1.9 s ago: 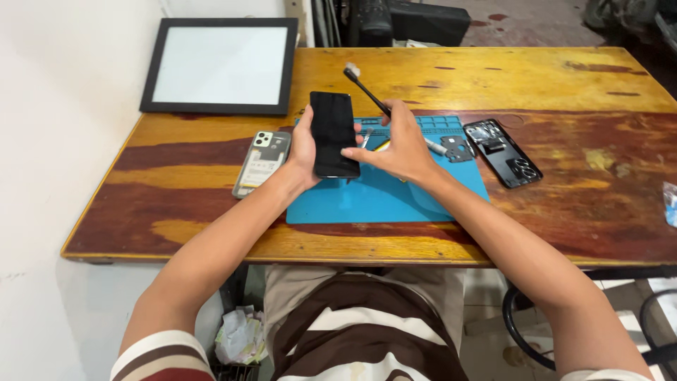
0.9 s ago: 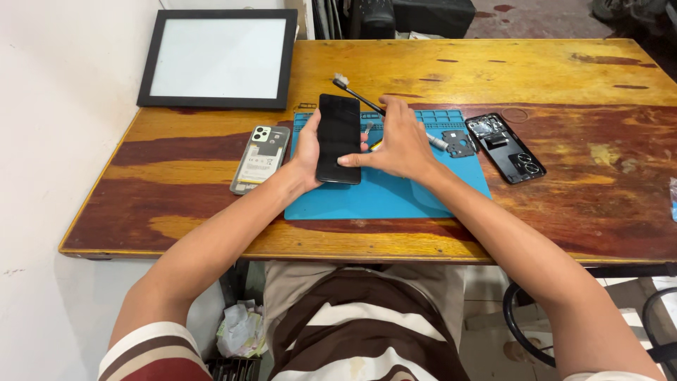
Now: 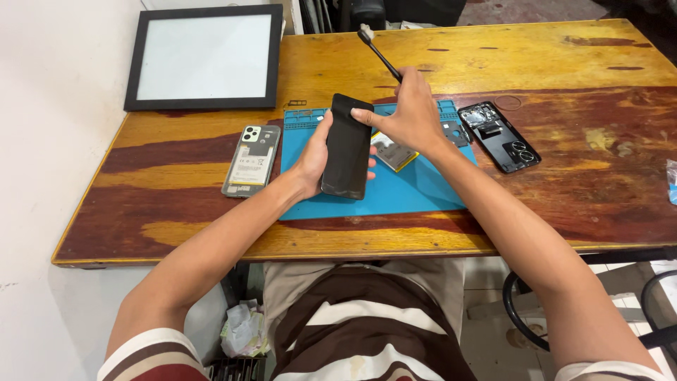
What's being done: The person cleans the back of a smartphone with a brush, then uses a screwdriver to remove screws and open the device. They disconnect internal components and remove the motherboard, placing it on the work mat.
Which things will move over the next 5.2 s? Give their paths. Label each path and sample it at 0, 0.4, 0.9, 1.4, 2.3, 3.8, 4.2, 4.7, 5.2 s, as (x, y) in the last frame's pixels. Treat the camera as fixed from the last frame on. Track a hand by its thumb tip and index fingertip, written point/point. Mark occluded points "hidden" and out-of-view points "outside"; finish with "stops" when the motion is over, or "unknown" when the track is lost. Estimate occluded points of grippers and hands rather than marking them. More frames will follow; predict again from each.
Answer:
black smartphone with exposed internals: (347, 146) (349, 146) (348, 145) (329, 128) (331, 131) (328, 125) (332, 125) (338, 136) (345, 143)
black cleaning brush: (391, 69) (399, 65) (399, 66) (382, 80) (371, 95) (368, 101) (367, 105) (380, 95) (399, 82)
left hand: (327, 109)/(370, 130) (332, 109)/(373, 132) (331, 107)/(373, 129) (303, 94)/(352, 109) (305, 102)/(349, 114) (299, 97)/(344, 107) (302, 96)/(351, 108) (315, 106)/(359, 120) (328, 108)/(367, 127)
right hand: (357, 117)/(397, 75) (362, 108)/(406, 73) (366, 101)/(403, 82) (361, 118)/(386, 95) (351, 155)/(375, 103) (350, 150)/(372, 104) (353, 169)/(373, 110) (351, 153)/(388, 99) (366, 125)/(407, 94)

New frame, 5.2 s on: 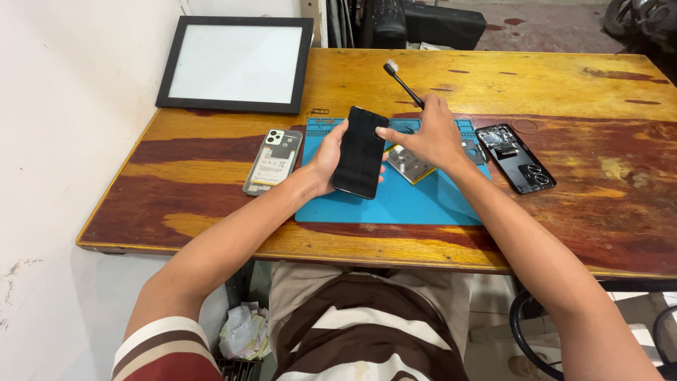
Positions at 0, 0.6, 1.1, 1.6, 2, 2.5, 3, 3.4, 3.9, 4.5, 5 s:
black cleaning brush: (415, 96) (398, 114) (407, 114) (396, 122) (408, 124) (436, 114) (387, 128) (404, 127) (412, 113) (385, 124) (418, 114)
left hand: (346, 117)/(382, 138) (341, 114)/(378, 133) (329, 106)/(373, 127) (349, 119)/(386, 144) (347, 119)/(384, 146) (358, 123)/(389, 149) (352, 124)/(387, 148) (346, 123)/(381, 147) (342, 118)/(382, 144) (341, 118)/(382, 147) (336, 115)/(377, 136)
right hand: (380, 135)/(421, 108) (400, 110)/(411, 119) (424, 104)/(432, 124) (412, 111)/(419, 123) (420, 112)/(425, 121) (452, 102)/(458, 114) (396, 112)/(407, 135) (417, 118)/(420, 124) (427, 100)/(436, 121) (401, 114)/(407, 129) (436, 100)/(440, 110)

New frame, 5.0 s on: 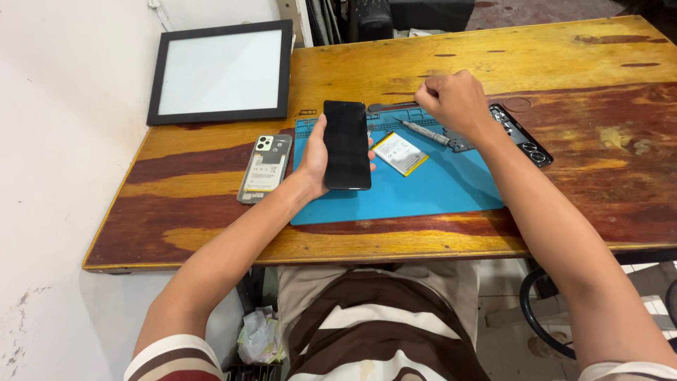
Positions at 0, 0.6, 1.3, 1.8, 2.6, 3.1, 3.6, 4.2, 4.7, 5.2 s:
black smartphone with exposed internals: (347, 145) (351, 149) (350, 160) (350, 167) stops
black cleaning brush: (406, 104) (367, 119) (392, 110) (398, 146) (386, 116) (385, 133) (401, 164) (382, 138) (393, 128) (395, 140)
left hand: (323, 113)/(367, 130) (329, 118)/(370, 138) (345, 122)/(376, 146) (355, 132)/(378, 159) (353, 130)/(382, 162) (356, 129)/(381, 162) (362, 138)/(381, 169) (348, 116)/(370, 161) (360, 137)/(374, 171) (363, 137)/(374, 169)
right hand: (423, 87)/(429, 97) (378, 105)/(391, 123) (406, 96)/(416, 108) (409, 128)/(423, 129) (399, 105)/(412, 118) (397, 118)/(414, 126) (409, 144)/(430, 141) (397, 123)/(409, 132) (407, 115)/(422, 123) (409, 122)/(425, 127)

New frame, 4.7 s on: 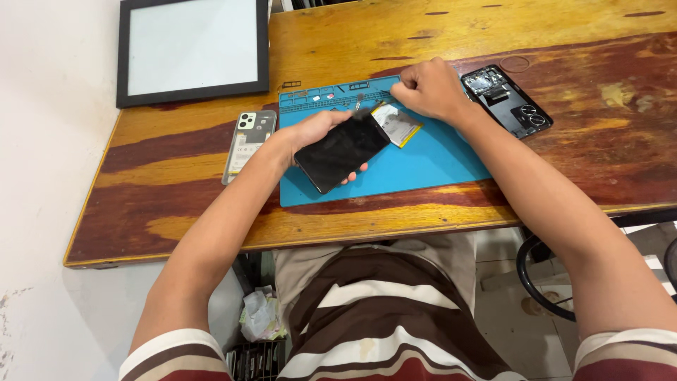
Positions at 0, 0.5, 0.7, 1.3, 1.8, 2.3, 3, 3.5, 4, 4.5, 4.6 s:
black cleaning brush: (386, 102) (388, 115) (393, 121) (372, 115) (381, 140) (368, 117) (371, 135) (360, 128) (367, 151) (343, 131) (342, 135)
left hand: (350, 113)/(367, 149) (354, 113)/(367, 147) (353, 114)/(369, 147) (345, 97)/(366, 143) (341, 89)/(367, 144) (341, 89)/(370, 146) (343, 86)/(371, 149) (337, 83)/(366, 146) (338, 82)/(370, 149) (331, 82)/(365, 146) (328, 81)/(365, 146)
right hand: (400, 86)/(416, 94) (403, 94)/(420, 99) (403, 96)/(422, 98) (381, 95)/(396, 101) (389, 113)/(401, 109) (381, 97)/(396, 104) (381, 109)/(393, 111) (371, 106)/(382, 111) (377, 122)/(394, 121) (357, 104)/(373, 111) (354, 107)/(367, 113)

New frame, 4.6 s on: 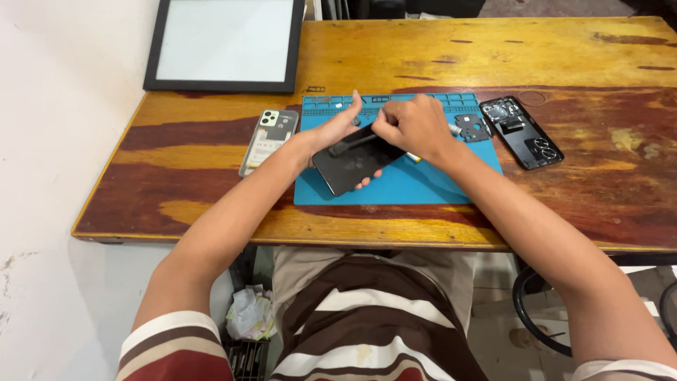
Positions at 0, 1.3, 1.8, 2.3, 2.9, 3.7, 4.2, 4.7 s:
black smartphone with exposed internals: (358, 159) (345, 163) (353, 119) (344, 104) stops
black cleaning brush: (362, 140) (357, 181) (432, 82) (396, 115) (392, 123) stops
left hand: (358, 87)/(382, 154) (374, 106)/(380, 159) (335, 71)/(381, 105) (313, 62)/(369, 91) (313, 61)/(368, 95) (313, 63)/(367, 91) stops
right hand: (378, 115)/(389, 122) (364, 151)/(386, 149) (440, 78)/(451, 92) (405, 117)/(417, 116) (406, 127)/(413, 126) (406, 131)/(413, 127) stops

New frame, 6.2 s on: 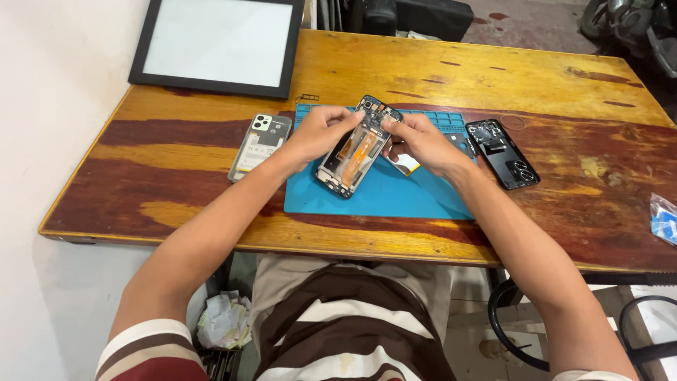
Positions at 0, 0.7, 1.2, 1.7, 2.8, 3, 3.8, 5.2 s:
black smartphone with exposed internals: (358, 147) (364, 154) (357, 147) (325, 159) (334, 182) stops
black cleaning brush: hidden hidden (388, 138) (388, 138) (388, 138) (388, 138) (388, 138) (369, 107)
left hand: (361, 115)/(360, 131) (372, 123)/(374, 125) (351, 117)/(357, 120) (355, 131)/(329, 119) (357, 202)/(369, 152) (365, 192)/(366, 150) (355, 156)/(338, 146) (349, 202)/(337, 159)
right hand: (384, 122)/(379, 138) (381, 127)/(382, 141) (412, 112)/(423, 125) (400, 142)/(407, 134) (409, 135)/(411, 123) (412, 131)/(412, 119) (399, 133)/(399, 128) (380, 127)/(378, 122)

